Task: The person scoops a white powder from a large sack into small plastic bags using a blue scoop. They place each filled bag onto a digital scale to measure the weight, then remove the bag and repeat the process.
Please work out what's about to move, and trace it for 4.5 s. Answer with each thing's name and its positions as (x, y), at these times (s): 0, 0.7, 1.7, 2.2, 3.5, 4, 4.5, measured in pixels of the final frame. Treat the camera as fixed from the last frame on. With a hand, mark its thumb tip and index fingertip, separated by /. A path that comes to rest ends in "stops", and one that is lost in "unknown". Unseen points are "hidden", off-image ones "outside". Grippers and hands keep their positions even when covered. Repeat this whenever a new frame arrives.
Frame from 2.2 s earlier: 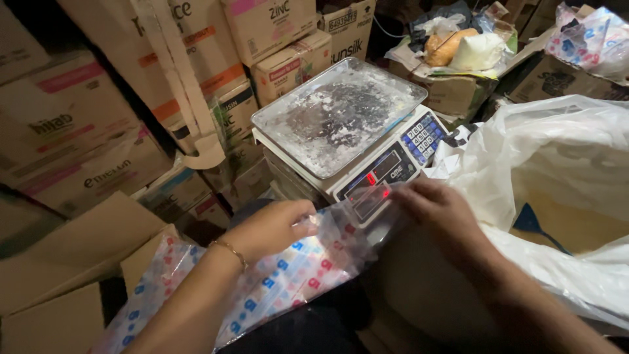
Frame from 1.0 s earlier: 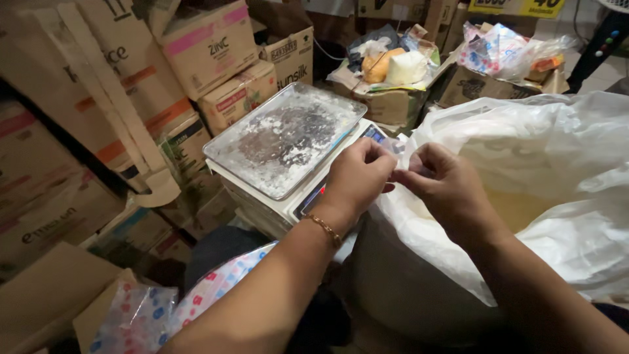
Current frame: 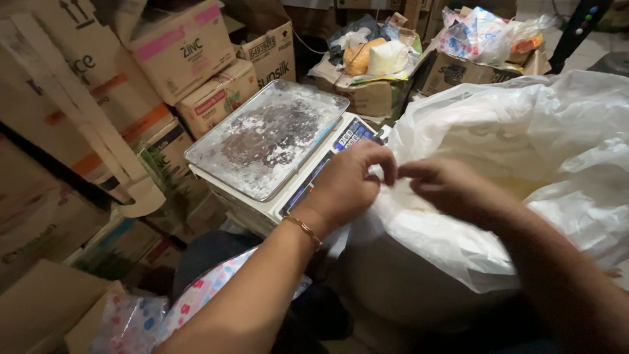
small clear plastic bag: (371, 211) (371, 212) (367, 202) (386, 153) (447, 186) (445, 184) (435, 179)
clear plastic cup: hidden hidden hidden hidden (536, 142) (516, 123) (530, 122)
left hand: (370, 179)/(384, 180) (351, 192)/(372, 188) (340, 185)/(362, 180) (366, 131)/(392, 125) (466, 149)/(460, 134) (457, 150)/(454, 152) (441, 147)/(446, 140)
right hand: (407, 191)/(387, 182) (425, 173)/(433, 166) (445, 186)/(442, 183) (418, 204)/(409, 192) (558, 163)/(578, 115) (544, 132)/(563, 70) (545, 136)/(574, 75)

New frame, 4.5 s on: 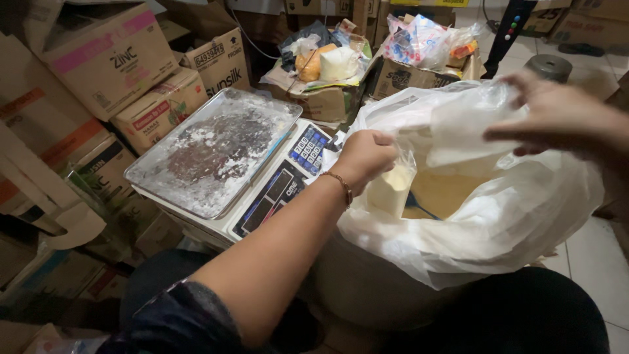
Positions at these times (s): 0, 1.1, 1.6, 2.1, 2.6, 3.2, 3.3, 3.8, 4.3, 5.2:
small clear plastic bag: (391, 185) (447, 133) (440, 139) (286, 133) (143, 137) (171, 148) (174, 150) (192, 151) (184, 162) (184, 162)
blue scoop: (417, 205) (417, 205) (417, 205) (417, 205) (417, 205) (417, 205) (417, 205) (417, 205) (417, 205) (441, 176)
left hand: (394, 153)/(399, 146) (397, 149)/(402, 165) (379, 143)/(428, 150) (381, 168)/(333, 111) (212, 165)/(192, 124) (197, 178)/(194, 145) (198, 180)/(199, 148) (220, 185)/(201, 126) (370, 198)/(368, 174) (369, 223)/(367, 182)
right hand: (485, 140)/(506, 82) (470, 75)/(467, 99) (475, 64)/(484, 96) (369, 55)/(359, 69) (218, 97)/(224, 117) (239, 122)/(244, 140) (242, 124)/(245, 141) (267, 114)/(264, 134) (411, 166)/(412, 168) (448, 168)/(451, 165)

